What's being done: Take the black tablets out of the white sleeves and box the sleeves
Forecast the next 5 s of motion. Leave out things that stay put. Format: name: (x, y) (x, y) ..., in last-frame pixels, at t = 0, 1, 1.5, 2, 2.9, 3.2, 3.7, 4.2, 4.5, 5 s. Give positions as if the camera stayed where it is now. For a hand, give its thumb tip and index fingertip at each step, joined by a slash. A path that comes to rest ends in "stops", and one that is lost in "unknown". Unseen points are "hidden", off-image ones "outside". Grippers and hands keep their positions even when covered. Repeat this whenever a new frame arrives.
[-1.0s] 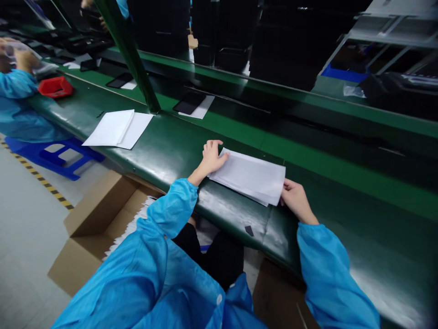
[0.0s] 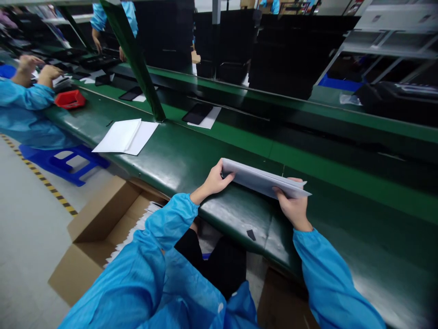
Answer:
white sleeve: (264, 180) (259, 197) stops
white sleeved tablet bundle: (264, 174) (254, 199) (254, 199) (254, 199) hidden hidden hidden hidden hidden hidden
black tablet: (197, 113) (197, 113) (208, 114) (217, 112) (298, 181) (303, 180) (296, 172) (313, 205) (347, 223) (357, 226)
white sleeve: (209, 118) (209, 118) (219, 118) (228, 117) (277, 199) (269, 195) (255, 184) (223, 163) stops
left hand: (233, 173)/(230, 164) (210, 143)/(209, 138) (207, 129)/(208, 122) (217, 119)/(213, 124) (243, 186)/(244, 187) (240, 175)/(244, 177) (231, 163)/(235, 166) (202, 145)/(203, 142) (204, 146)/(203, 144) (278, 172)/(269, 172)
right hand: (272, 186)/(279, 182) (287, 182)/(293, 181) (285, 180)/(285, 182) (285, 178)/(286, 180) (284, 181)/(285, 178) (289, 187)/(288, 186) (299, 176)/(301, 175) (311, 172)/(308, 175) (310, 172)/(305, 180) (313, 168)/(291, 179)

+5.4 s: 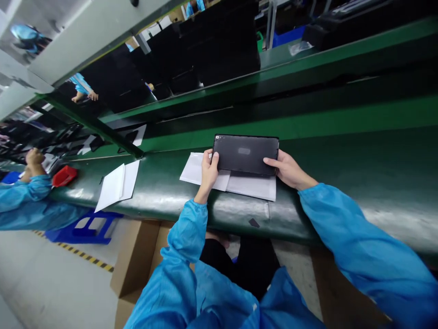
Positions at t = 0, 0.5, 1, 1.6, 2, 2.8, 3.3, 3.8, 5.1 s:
black tablet: (245, 154) (259, 147) (260, 146) (266, 143) (259, 148) (250, 162) (254, 165) hidden hidden
white sleeve: (199, 172) (203, 168) (204, 169) (204, 169) (198, 169) (198, 167) (216, 171) (240, 166) (247, 172)
left hand: (218, 152)/(216, 154) (231, 179)/(224, 176) (228, 178)/(227, 180) (229, 173)/(228, 173) (220, 162)/(219, 164) (222, 163)/(221, 165) (245, 162)/(245, 165) (230, 164)/(230, 161) (219, 164)/(222, 159)
right hand: (265, 155)/(263, 150) (279, 149)/(279, 143) (281, 145)/(280, 140) (288, 143)/(289, 145) (281, 149)/(286, 147) (263, 162)/(269, 157) (255, 167)/(251, 166) (261, 165)/(270, 160) (270, 159)/(276, 156)

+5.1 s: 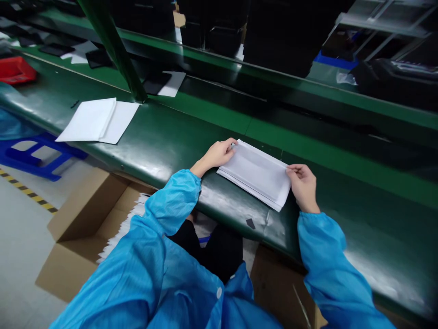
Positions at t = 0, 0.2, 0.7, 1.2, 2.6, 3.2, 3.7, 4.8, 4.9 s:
white sleeve: (257, 172) (256, 171) (260, 172) (274, 162) (260, 171) stops
black tablet: (156, 82) (156, 82) (156, 82) (156, 82) (156, 82) (156, 82) (156, 82) (187, 88) (189, 88)
white sleeve: (172, 84) (172, 84) (172, 84) (172, 84) (172, 84) (172, 84) (172, 84) (207, 89) (208, 90)
left hand: (233, 152)/(237, 148) (232, 152)/(237, 150) (235, 151)/(236, 143) (247, 154)/(245, 138) (231, 154)/(234, 156) (232, 154)/(235, 155) (232, 154)/(234, 156) (195, 103)/(186, 98) (193, 102)/(188, 100)
right hand: (286, 169)/(290, 169) (284, 170)/(287, 170) (287, 171)/(293, 173) (286, 170)/(302, 160) (285, 171)/(291, 167) (285, 170)/(291, 168) (286, 170)/(291, 168) (286, 169)/(288, 168) (286, 169)/(287, 168)

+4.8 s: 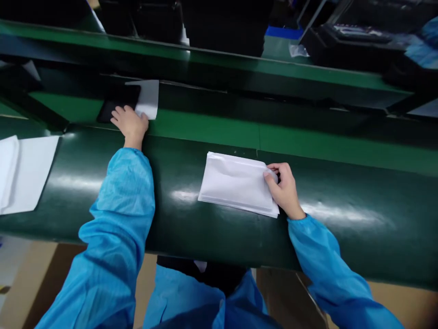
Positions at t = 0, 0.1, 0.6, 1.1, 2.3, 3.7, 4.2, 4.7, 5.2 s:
black tablet: (119, 103) (122, 102) (158, 94) (296, 215) hidden (405, 254) (404, 235) (419, 223) (376, 236)
white sleeve: (147, 99) (149, 99) (176, 103) (244, 206) (242, 207) (191, 185) (193, 185) (174, 180) (181, 191)
left hand: (142, 117)/(128, 113) (138, 117)/(132, 114) (149, 119)/(149, 113) (212, 184)/(216, 184) unknown
right hand: (265, 173)/(266, 170) (264, 172)/(264, 170) (268, 169)/(268, 165) (270, 170)/(273, 161) (286, 187)/(267, 168) (282, 171)/(279, 161) (287, 168)/(284, 159) (290, 166)/(287, 159) (284, 168)/(281, 159)

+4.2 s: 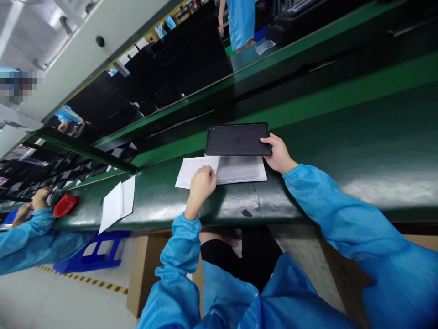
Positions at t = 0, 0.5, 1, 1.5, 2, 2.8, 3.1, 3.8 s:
black tablet: (237, 140) (239, 132) (239, 142) (239, 144) (240, 145) (235, 154) (233, 157) hidden
white sleeve: (194, 172) (192, 179) (191, 179) (190, 180) (190, 181) (194, 178) (195, 172) (223, 170)
left hand: (212, 175)/(213, 177) (171, 179)/(171, 183) (213, 181)/(210, 181) (212, 177)/(212, 178) (210, 176)/(213, 178) (203, 163)/(203, 167) (212, 162)/(210, 166) (241, 158)/(238, 162)
right hand: (259, 140)/(259, 135) (261, 138)/(262, 134) (258, 141)/(258, 136) (256, 141)/(259, 138) (255, 143)/(259, 137) (249, 149)/(252, 143) (243, 155)/(246, 147) (239, 164)/(241, 159)

